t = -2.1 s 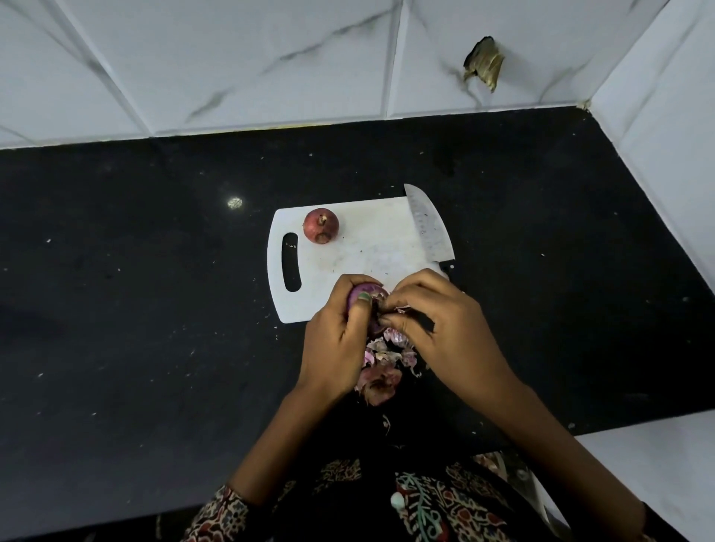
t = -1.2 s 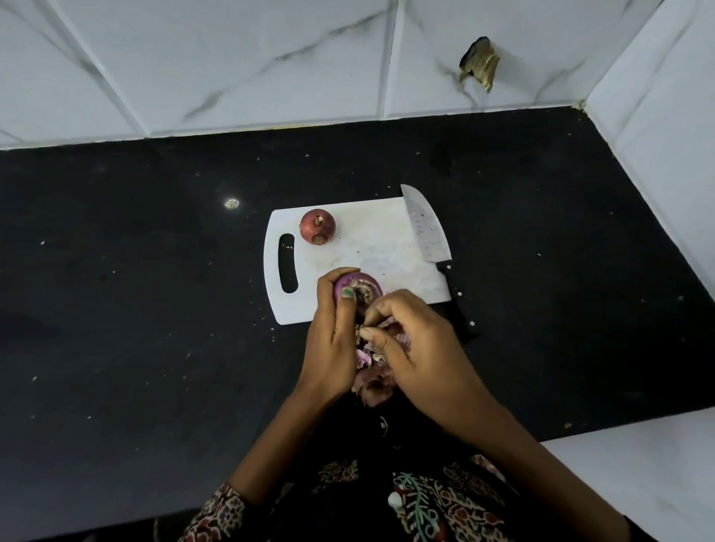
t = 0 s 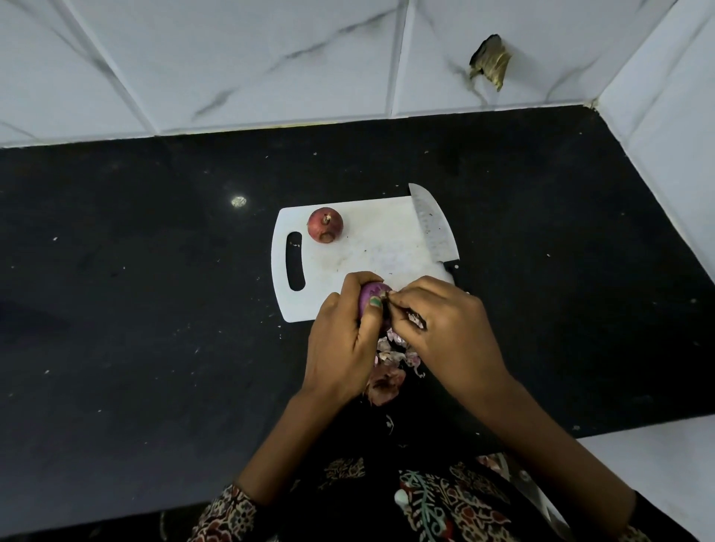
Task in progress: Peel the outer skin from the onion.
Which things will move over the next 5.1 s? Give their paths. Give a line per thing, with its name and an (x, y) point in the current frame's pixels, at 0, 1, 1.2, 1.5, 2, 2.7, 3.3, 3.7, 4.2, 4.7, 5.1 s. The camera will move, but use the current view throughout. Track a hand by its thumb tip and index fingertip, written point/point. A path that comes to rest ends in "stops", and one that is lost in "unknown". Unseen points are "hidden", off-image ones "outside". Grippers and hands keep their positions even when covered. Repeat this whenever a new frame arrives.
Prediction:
left hand: (375, 294)/(387, 284) (376, 295)/(382, 269) (369, 291)/(373, 267) (371, 294)/(379, 267) (384, 305)/(381, 263) (382, 308)/(390, 272) (382, 304)/(394, 281) (378, 310)/(395, 280) (376, 301)/(387, 272) (390, 298)/(392, 266) (372, 297)/(377, 268)
right hand: (393, 299)/(394, 304) (403, 288)/(402, 277) (410, 283)/(409, 273) (417, 280)/(421, 291) (394, 286)/(395, 279) (410, 283)/(402, 277) (394, 300)/(399, 290) (415, 286)/(407, 282) (390, 288)/(392, 282) (402, 278)/(399, 282) (410, 285)/(412, 285)

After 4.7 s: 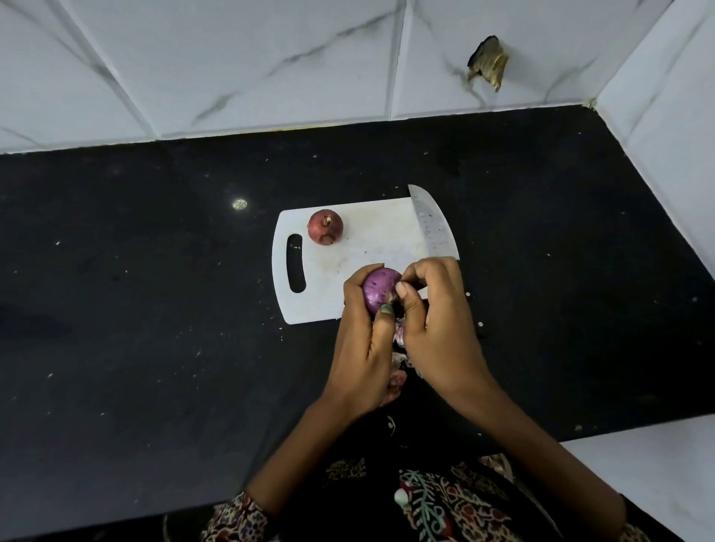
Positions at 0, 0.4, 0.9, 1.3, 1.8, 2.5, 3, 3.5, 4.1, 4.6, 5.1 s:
large purple onion: (382, 291) (377, 290) (373, 290) (376, 293) (376, 288) (373, 311) (374, 317) (376, 320) (374, 316) (374, 311) (376, 306)
left hand: (390, 298)/(391, 267) (372, 298)/(377, 269) (382, 307)/(376, 272) (385, 299)/(382, 265) (370, 277)/(376, 260) (347, 273)/(396, 296) (351, 272)/(391, 301) (359, 275)/(394, 304) (344, 276)/(389, 296) (350, 277)/(390, 290) (347, 276)/(387, 281)
right hand: (402, 279)/(399, 283) (410, 285)/(412, 286) (390, 284)/(390, 275) (393, 286)/(395, 283) (400, 298)/(400, 299) (384, 302)/(376, 288) (382, 307)/(377, 302) (386, 311)/(384, 305) (401, 288)/(386, 287) (385, 294)/(385, 296) (415, 286)/(397, 277)

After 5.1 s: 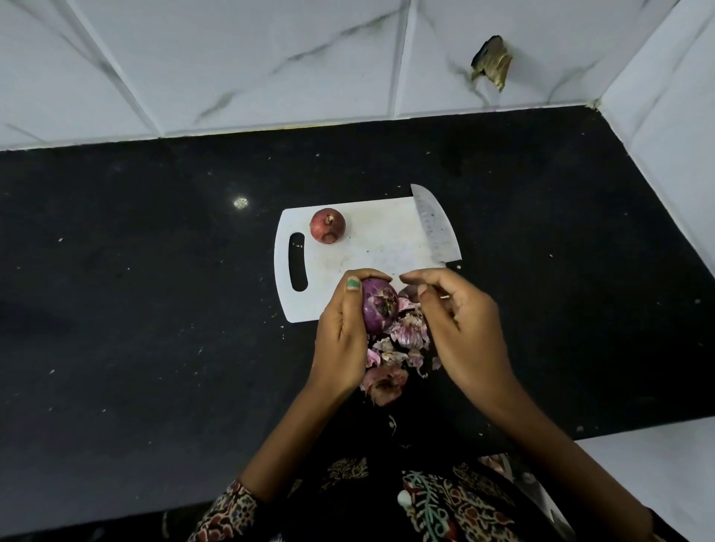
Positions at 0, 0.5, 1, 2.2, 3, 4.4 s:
left hand: (350, 274)/(389, 280) (366, 275)/(393, 281) (378, 281)/(391, 275) (382, 286)/(393, 281) (349, 279)/(375, 276) (351, 283)/(378, 289)
right hand: (417, 285)/(399, 276) (397, 285)/(393, 291) (411, 279)/(405, 284) (396, 305)/(394, 301) (424, 302)/(437, 324) (375, 323)/(390, 304)

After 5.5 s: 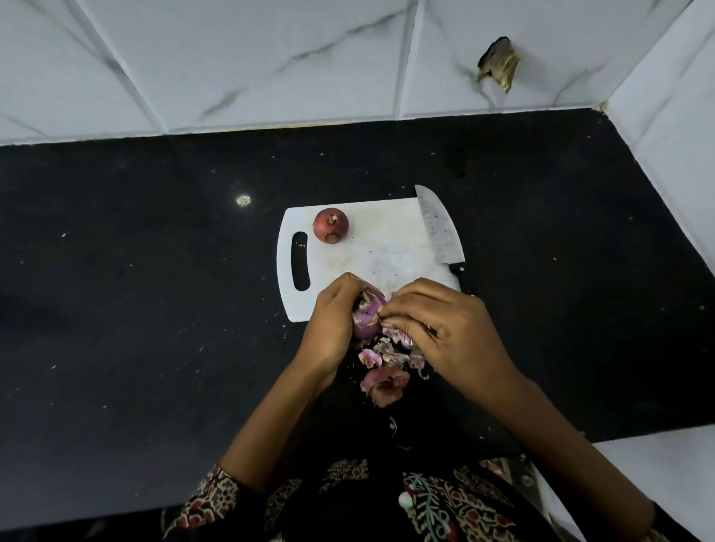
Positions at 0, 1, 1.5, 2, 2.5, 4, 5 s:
large purple onion: (368, 313) (371, 318) (369, 302) (369, 302) (376, 303) (379, 294) (384, 304)
left hand: (362, 285)/(380, 299) (365, 288)/(379, 304) (353, 280)/(374, 287) (350, 279)/(375, 282) (357, 281)/(384, 284) (358, 276)/(384, 285) (366, 279)/(395, 299)
right hand: (384, 314)/(377, 310) (383, 310)/(381, 310) (388, 306)/(388, 306) (425, 307)/(403, 293) (389, 308)/(387, 302) (395, 310)/(390, 298) (389, 305)/(385, 305)

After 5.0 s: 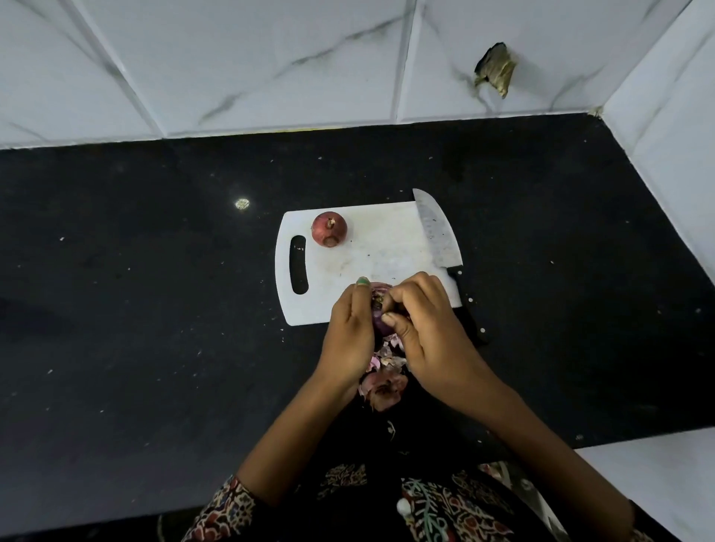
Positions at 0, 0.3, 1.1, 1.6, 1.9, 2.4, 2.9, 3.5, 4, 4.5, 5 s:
large purple onion: (382, 307) (384, 313) (340, 290) (304, 274) (296, 275) (301, 277) (315, 274) (335, 268) (345, 275) (349, 276) (358, 288)
left hand: (364, 283)/(393, 303) (370, 284)/(400, 308) (320, 271)/(348, 265) (287, 263)/(311, 256) (279, 266)/(301, 259) (287, 268)/(308, 263) (301, 272)/(320, 270) (323, 268)/(353, 264) (335, 239)/(363, 261) (333, 251)/(379, 259) (347, 260)/(382, 276)
right hand: (387, 309)/(383, 309) (393, 302)/(391, 309) (437, 310)/(431, 296) (361, 361)/(352, 318) (390, 249)/(391, 235) (371, 302)/(375, 331) (380, 299)/(385, 324) (350, 293)/(358, 275) (382, 275)/(381, 277) (410, 310)/(433, 333) (393, 312)/(398, 278)

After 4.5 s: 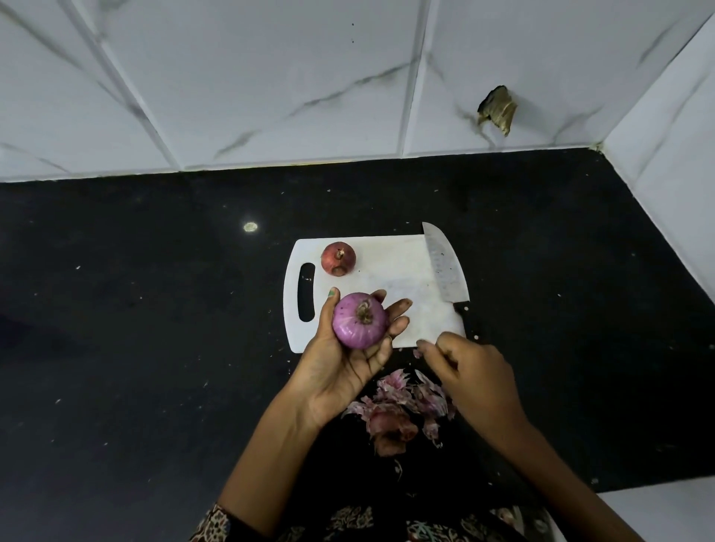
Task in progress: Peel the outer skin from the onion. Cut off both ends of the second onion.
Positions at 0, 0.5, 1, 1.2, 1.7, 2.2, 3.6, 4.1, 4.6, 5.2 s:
large purple onion: (360, 321) (367, 330) (346, 307) (336, 305) (335, 304) (336, 297) stops
small reddish onion: (338, 259) (338, 259) (338, 259) (338, 259) (338, 259) (342, 253) (385, 299) (389, 299) (392, 297) (397, 298)
black-handled kitchen knife: (449, 282) (449, 282) (449, 282) (449, 282) (449, 282) (448, 277) (430, 292) (411, 289) stops
left hand: (342, 287)/(387, 296) (355, 295)/(389, 311) (334, 291)/(346, 282) (304, 290)/(329, 283) (296, 289)/(323, 277) (356, 260)/(334, 233) (388, 303)/(377, 284) (392, 311)/(392, 307) (395, 305)/(396, 301) (398, 303)/(399, 301)
right hand: (418, 345)/(441, 369) (400, 348)/(406, 314) (336, 322)/(346, 292) (343, 308)/(348, 290) (351, 306)/(342, 281) (445, 305)/(466, 275) (427, 313)/(424, 280) (425, 329)/(429, 263) (424, 324)/(413, 259) (428, 332)/(417, 268)

